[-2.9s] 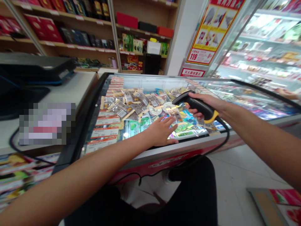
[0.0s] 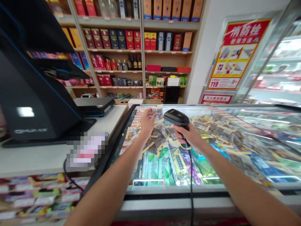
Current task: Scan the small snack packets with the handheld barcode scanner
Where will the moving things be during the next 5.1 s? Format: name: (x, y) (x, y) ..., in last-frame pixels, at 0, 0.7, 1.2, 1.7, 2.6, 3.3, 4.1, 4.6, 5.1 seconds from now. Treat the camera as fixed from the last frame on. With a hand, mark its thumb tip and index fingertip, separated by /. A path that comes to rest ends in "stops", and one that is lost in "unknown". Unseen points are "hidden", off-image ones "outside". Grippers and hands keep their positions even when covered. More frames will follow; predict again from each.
black and yellow handheld barcode scanner: (179, 124) (201, 115) (232, 109) (230, 108) (192, 120) (288, 118) (299, 140) (249, 126) (261, 123)
small clear snack packet with tan ends: hidden hidden (201, 125) (195, 120) (165, 109) hidden hidden hidden hidden
left hand: (156, 113)/(154, 110) (149, 117)/(142, 108) (203, 126)/(196, 124) (196, 123)/(193, 115) (164, 111)/(163, 108) (181, 124)/(182, 119) (241, 158)/(243, 152) (211, 111)/(206, 110) (226, 120)/(222, 119)
right hand: (172, 126)/(176, 131) (194, 118)/(197, 122) (230, 101)/(229, 106) (226, 101)/(225, 104) (185, 123)/(189, 129) (294, 111)/(289, 117) (298, 136)/(287, 136) (247, 120)/(241, 124) (262, 117)/(253, 119)

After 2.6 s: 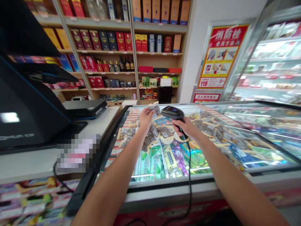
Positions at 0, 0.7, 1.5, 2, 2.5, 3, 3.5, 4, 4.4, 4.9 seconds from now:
black and yellow handheld barcode scanner: (176, 119) (253, 113) (268, 131) (229, 121) (239, 118) (251, 121) (249, 123) (251, 125) (251, 125) (267, 117)
small clear snack packet with tan ends: hidden hidden hidden hidden (208, 119) (206, 122) (200, 116) (167, 129) hidden hidden
small clear snack packet with tan ends: hidden hidden hidden hidden hidden hidden hidden hidden (187, 140) (177, 127)
left hand: (154, 111)/(153, 109) (170, 123)/(171, 118) (221, 150)/(224, 144) (198, 110)/(193, 108) (211, 117)/(209, 116) (208, 124)/(205, 121) (202, 112)/(200, 113) (168, 131)/(168, 128) (184, 133)/(180, 131) (175, 133)/(177, 130)
right hand: (170, 122)/(175, 126) (257, 107)/(254, 112) (267, 128)/(259, 128) (227, 117)/(222, 120) (240, 113)/(233, 115) (254, 115)/(250, 117) (250, 118)/(248, 120) (253, 120)/(249, 120) (253, 120)/(250, 121) (274, 113)/(266, 113)

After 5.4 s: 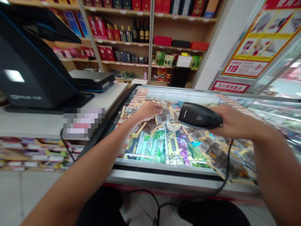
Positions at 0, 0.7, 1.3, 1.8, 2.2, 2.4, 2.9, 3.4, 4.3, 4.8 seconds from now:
black and yellow handheld barcode scanner: (201, 117) (195, 127) (258, 93) (252, 96) (247, 98) (247, 99) (244, 102) (213, 116) (282, 96) (263, 97)
small clear snack packet with tan ends: (163, 117) (160, 117) (175, 117) hidden hidden hidden hidden hidden hidden hidden
small clear snack packet with tan ends: hidden hidden (195, 130) (195, 130) (195, 130) (195, 130) (194, 128) (178, 115) (172, 103) hidden
small clear snack packet with tan ends: hidden hidden hidden hidden hidden hidden hidden hidden (210, 144) (205, 138)
left hand: (160, 112)/(162, 111) (158, 111)/(160, 109) (154, 102)/(154, 98) (174, 121)/(176, 117) (168, 111)/(170, 108) (170, 110)/(172, 107) (193, 137)/(185, 126) (175, 120)/(175, 109) (175, 115)/(174, 105) (201, 149)/(202, 132)
right hand: (205, 128)/(206, 125) (200, 136)/(201, 135) (249, 92)/(247, 97) (245, 92)/(243, 96) (241, 94)/(239, 98) (240, 94)/(238, 98) (240, 100)/(233, 105) (212, 129)/(208, 123) (271, 91)/(273, 94) (256, 93)/(256, 97)

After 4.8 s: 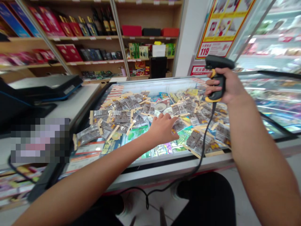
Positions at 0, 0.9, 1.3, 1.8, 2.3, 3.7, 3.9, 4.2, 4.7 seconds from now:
black and yellow handheld barcode scanner: (218, 75) (185, 99) (184, 98) (184, 102) (186, 100) hidden (192, 89) (205, 80) (208, 79)
small clear snack packet with tan ends: (179, 125) (149, 112) (136, 117) (136, 117) (136, 117) (136, 117) (136, 117) hidden hidden
small clear snack packet with tan ends: hidden (164, 110) (164, 110) (164, 109) (166, 111) (136, 96) (139, 97) hidden hidden
left hand: (177, 135)/(177, 119) (139, 120)/(149, 108) (166, 117)/(158, 106) (171, 118)/(159, 110) (178, 121)/(169, 109) (137, 95)/(135, 92) (139, 100)/(135, 95) (153, 103)/(149, 95) (181, 112)/(185, 102)
right hand: (211, 71)/(213, 76) (185, 112)/(193, 110) (183, 109)/(193, 109) (184, 115)/(193, 111) (184, 112)/(195, 111) unknown

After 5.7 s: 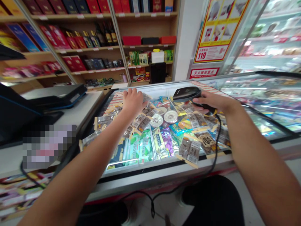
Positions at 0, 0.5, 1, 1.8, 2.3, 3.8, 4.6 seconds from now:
black and yellow handheld barcode scanner: (192, 97) (192, 94) (194, 92) (184, 105) (193, 115) (233, 106) (204, 120)
small clear snack packet with tan ends: (190, 151) (190, 151) (182, 140) (160, 124) (160, 123) hidden hidden
small tan snack packet with bold lettering: (207, 141) (207, 141) (207, 141) (207, 141) (207, 141) (164, 116) (144, 102)
left hand: (147, 102)/(142, 98) (155, 108)/(149, 104) (185, 150)/(180, 131) (165, 128)/(163, 119) (163, 127)/(163, 119) (165, 119)/(164, 117) (146, 102)/(150, 103)
right hand: (192, 103)/(190, 106) (191, 99)/(190, 102) (195, 97)/(192, 100) (188, 110)/(189, 112) (197, 128)/(198, 123) (225, 106)/(222, 109) (195, 126)/(206, 130)

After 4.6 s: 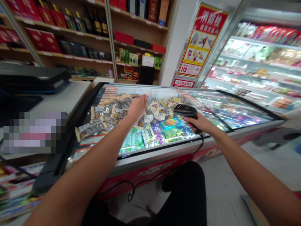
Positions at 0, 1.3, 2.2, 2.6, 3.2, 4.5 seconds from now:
black and yellow handheld barcode scanner: (188, 115) (190, 110) (195, 112) (189, 112) (198, 112) (200, 113)
small tan snack packet with bold lettering: (143, 99) (142, 105) stops
small clear snack packet with tan ends: hidden hidden (176, 112) (166, 114) (157, 107) (157, 106)
small clear snack packet with tan ends: hidden hidden hidden hidden (187, 119) (177, 118)
left hand: (146, 98)/(148, 99) (164, 124)/(164, 115) (184, 123)/(177, 113) (176, 134)/(169, 121) (166, 122)/(161, 118) (188, 141)/(182, 125)
right hand: (183, 118)/(189, 122) (184, 114)/(192, 117) (189, 110)/(192, 114) (183, 110)/(186, 115) (193, 109)/(192, 113) (194, 111)/(197, 116)

